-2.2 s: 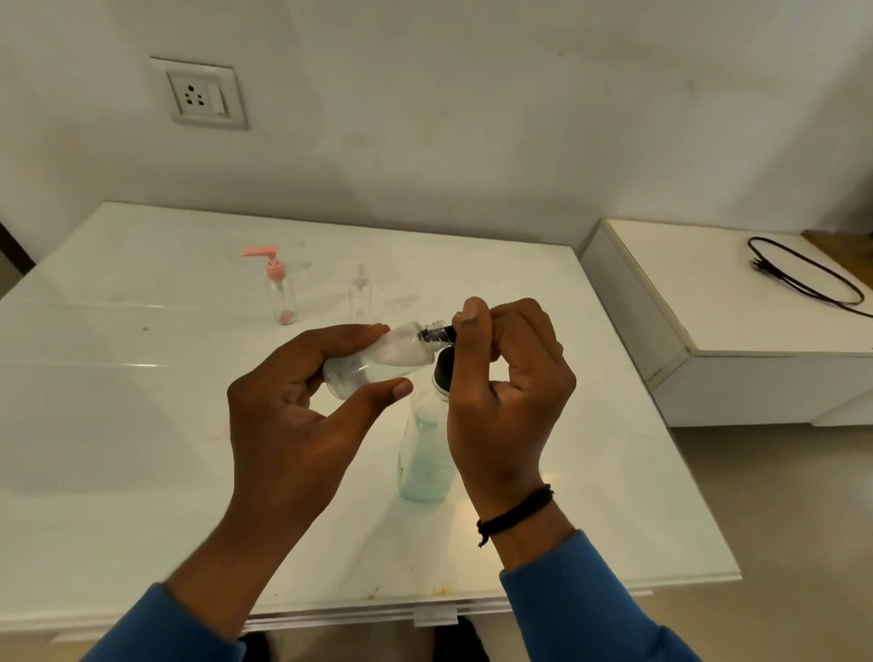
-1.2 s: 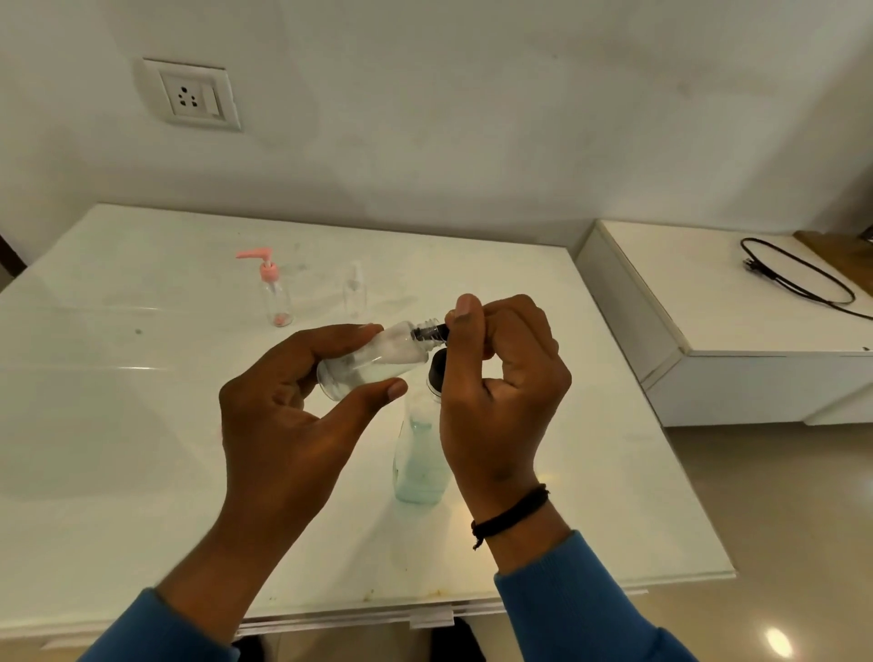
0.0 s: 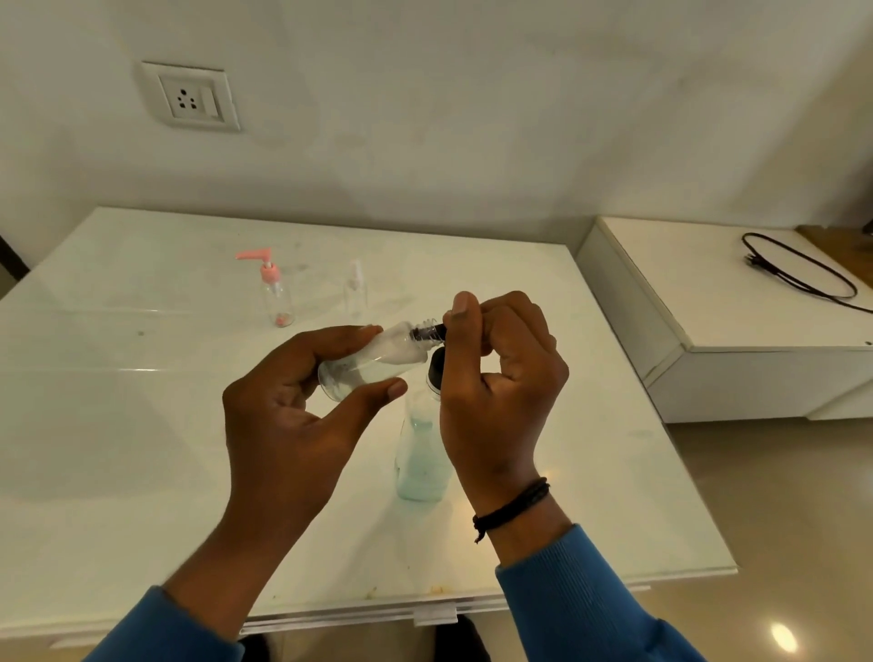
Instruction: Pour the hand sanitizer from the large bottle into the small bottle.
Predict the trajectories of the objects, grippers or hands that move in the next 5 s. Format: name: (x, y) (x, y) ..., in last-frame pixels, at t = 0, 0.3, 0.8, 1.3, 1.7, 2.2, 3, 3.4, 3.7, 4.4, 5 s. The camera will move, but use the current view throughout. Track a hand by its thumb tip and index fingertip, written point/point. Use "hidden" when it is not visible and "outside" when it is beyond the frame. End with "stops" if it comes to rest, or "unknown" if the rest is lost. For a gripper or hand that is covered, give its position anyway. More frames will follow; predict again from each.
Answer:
small clear plastic bottle: (374, 360) (373, 362) (371, 360) (373, 362) (371, 362) (374, 359) (374, 361) (373, 358) (372, 358) (348, 354) (292, 320)
left hand: (399, 383)/(367, 331) (397, 384)/(366, 333) (395, 383)/(364, 332) (399, 384)/(367, 334) (397, 383)/(365, 332) (397, 384)/(368, 330) (400, 385)/(368, 333) (400, 383)/(365, 330) (399, 383)/(366, 328) (366, 386)/(333, 327) (311, 343)/(285, 303)
right hand: (475, 301)/(461, 349) (474, 304)/(460, 350) (472, 303)/(459, 349) (474, 308)/(456, 352) (474, 304)/(455, 348) (479, 300)/(462, 345) (477, 306)/(461, 352) (468, 299)/(454, 338) (465, 299)/(459, 336) (458, 299)/(460, 330) (414, 301)/(418, 326)

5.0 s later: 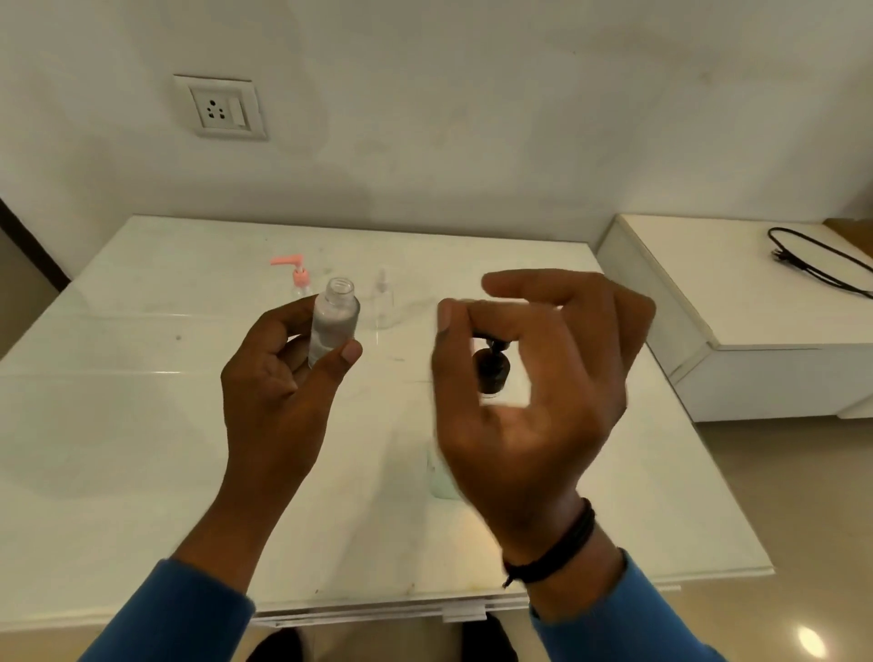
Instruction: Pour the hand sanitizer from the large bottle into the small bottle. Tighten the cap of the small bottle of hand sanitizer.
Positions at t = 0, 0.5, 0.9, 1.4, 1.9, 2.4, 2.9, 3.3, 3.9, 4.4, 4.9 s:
small clear plastic bottle: (334, 324) (285, 314) (286, 315) (264, 293) outside hidden hidden hidden hidden hidden hidden
left hand: (353, 345)/(327, 308) (310, 331)/(274, 299) (310, 333)/(274, 301) (293, 311)/(250, 273) outside unknown
right hand: (468, 305)/(467, 329) (305, 436)/(309, 427) (274, 452)/(271, 422) (288, 411)/(293, 407) (206, 83)/(213, 51) unknown

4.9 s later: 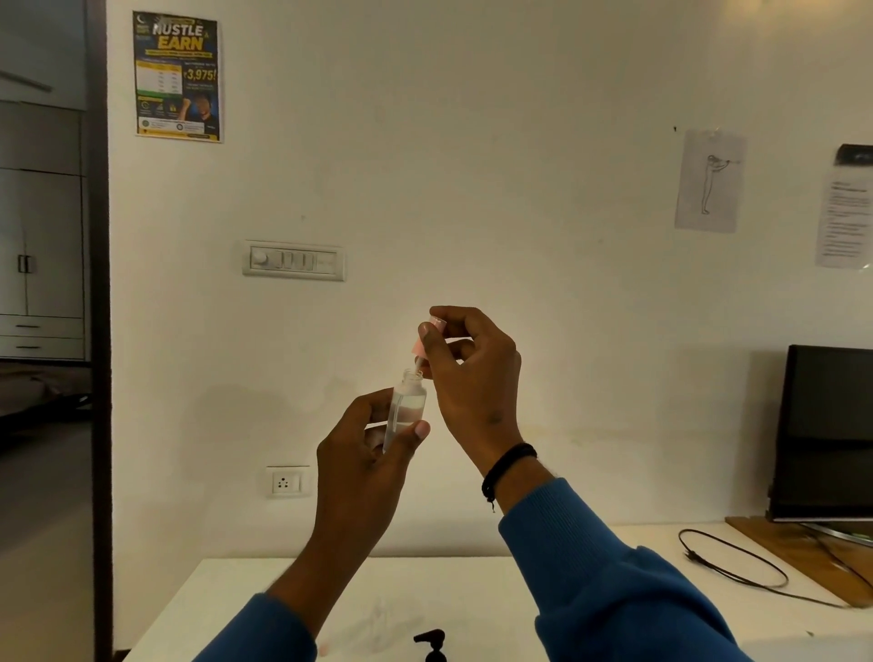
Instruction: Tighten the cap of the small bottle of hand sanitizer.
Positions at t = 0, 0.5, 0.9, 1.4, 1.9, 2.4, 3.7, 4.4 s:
small clear plastic bottle: (405, 411) (415, 410) (420, 411) (416, 411) (411, 409) (424, 403) stops
pink spray cap with tube: (424, 343) (431, 349) (435, 352) (424, 362) (416, 358) (426, 351) (434, 357) (433, 351)
left hand: (423, 422)/(400, 392) (433, 422)/(407, 391) (439, 424)/(413, 391) (436, 418)/(414, 394) (430, 415)/(407, 390) (445, 402)/(420, 384) (453, 403)/(427, 384) (448, 412)/(423, 389)
right hand: (428, 323)/(434, 310) (437, 329)/(443, 317) (437, 332)/(445, 320) (423, 343)/(429, 330) (416, 344)/(415, 328) (429, 344)/(428, 327) (429, 334)/(437, 328) (420, 354)/(429, 333)

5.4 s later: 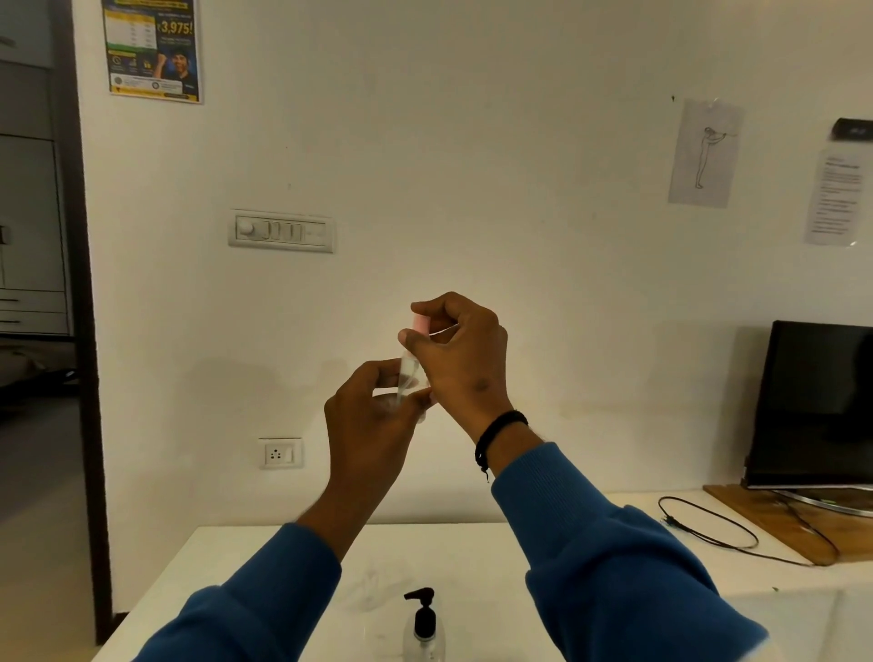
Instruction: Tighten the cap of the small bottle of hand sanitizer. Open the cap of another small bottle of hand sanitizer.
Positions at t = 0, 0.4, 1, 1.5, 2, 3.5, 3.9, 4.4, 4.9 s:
small clear plastic bottle: (412, 379) (406, 377) (371, 481) (399, 537) (412, 573) (411, 584) stops
pink spray cap with tube: (420, 326) (416, 326) (375, 443) (399, 513) (412, 550) (414, 563) stops
small clear bottle with white spray cap: hidden hidden hidden hidden hidden (370, 569) (371, 575) (371, 570) (374, 516)
left hand: (430, 384)/(406, 366) (427, 383)/(400, 365) (395, 477)/(369, 463) (414, 541)/(399, 526) (418, 576)/(412, 559) (385, 571)/(364, 552) (385, 579)/(367, 566) (378, 577)/(372, 565) (385, 519)/(377, 509)
right hand: (405, 329)/(414, 307) (398, 329)/(423, 291) (363, 446)/(377, 446) (395, 527)/(401, 516) (406, 555)/(409, 548) (390, 536)/(391, 525) (379, 572)/(380, 549) (379, 571)/(376, 555) (378, 511)/(378, 505)

